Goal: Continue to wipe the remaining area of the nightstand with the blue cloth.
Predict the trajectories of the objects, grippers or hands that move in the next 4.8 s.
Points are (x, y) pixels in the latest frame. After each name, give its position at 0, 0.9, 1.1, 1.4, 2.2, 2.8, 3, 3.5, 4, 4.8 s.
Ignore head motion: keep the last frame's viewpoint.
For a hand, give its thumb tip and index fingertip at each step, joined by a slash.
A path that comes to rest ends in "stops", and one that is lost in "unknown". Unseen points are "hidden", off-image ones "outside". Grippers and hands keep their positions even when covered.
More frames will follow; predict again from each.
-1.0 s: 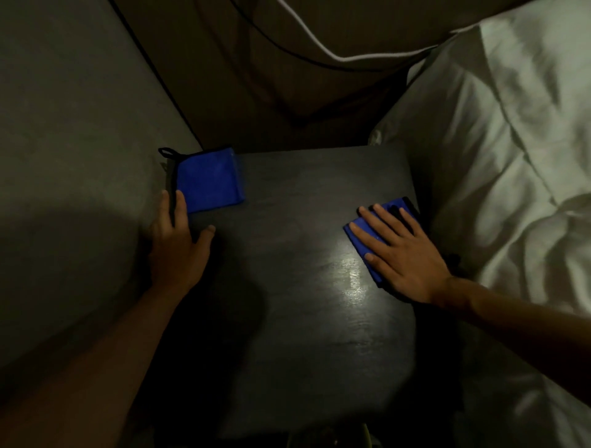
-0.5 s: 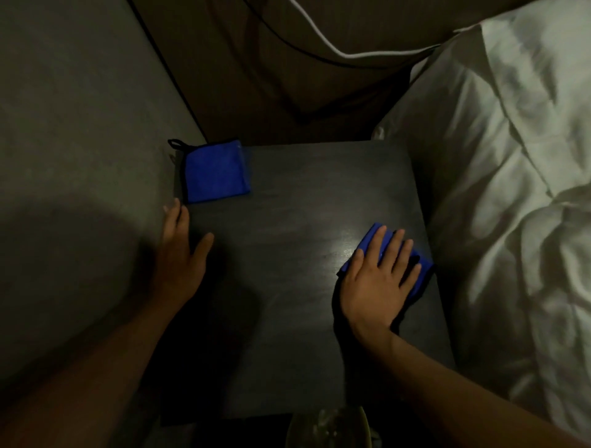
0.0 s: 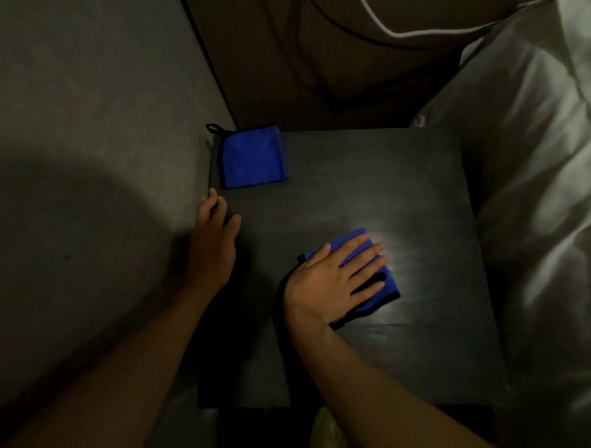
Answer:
blue cloth with black trim: (349, 277) (244, 277) (247, 288) (269, 306) (344, 308) (427, 304) (451, 308) (451, 336) (441, 340) (403, 350)
left hand: (235, 215)/(223, 197) (243, 220)/(221, 194) (251, 229)/(219, 195) (253, 234)/(225, 194) (274, 262)/(238, 217) (277, 261)/(240, 217) (276, 261)/(239, 217) (275, 261)/(239, 218) (276, 258)/(239, 217) (268, 253)/(241, 221)
right hand: (330, 247)/(363, 241) (206, 311)/(200, 276) (225, 329)/(208, 303) (259, 336)/(234, 314) (331, 333)/(303, 310) (409, 324)/(383, 293) (431, 319)/(414, 287) (420, 325)/(434, 296) (425, 335)/(415, 296) (383, 330)/(406, 298)

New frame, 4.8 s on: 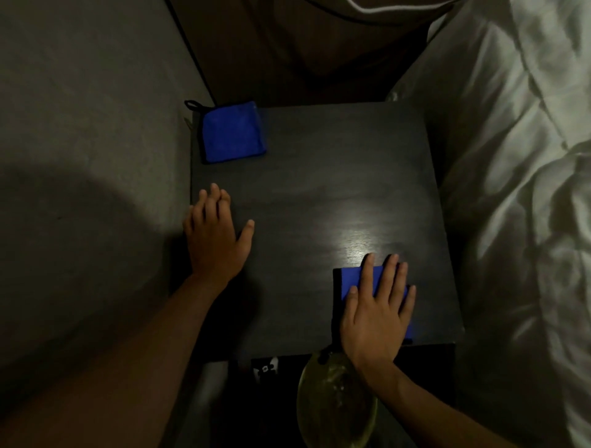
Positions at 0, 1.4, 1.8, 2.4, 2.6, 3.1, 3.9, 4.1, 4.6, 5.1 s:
blue cloth with black trim: (374, 304) (252, 306) (225, 319) (314, 332) (385, 316) (424, 222) (319, 127) (301, 129) (294, 130) (291, 128)
left hand: (250, 224)/(222, 194) (232, 209)/(219, 194) (237, 208)/(215, 188) (238, 212)/(211, 188) (241, 211)/(213, 188) (244, 213)/(213, 190) (244, 139)/(227, 117) (254, 130)/(241, 104) (258, 131)/(246, 99) (256, 128)/(247, 97)
right hand: (357, 288)/(377, 258) (211, 307)/(235, 263) (188, 354)/(176, 315) (309, 358)/(279, 336) (373, 336)/(356, 306) (406, 213)/(412, 188) (303, 136)/(290, 115) (282, 133)/(270, 124) (278, 130)/(270, 101) (275, 127)/(263, 97)

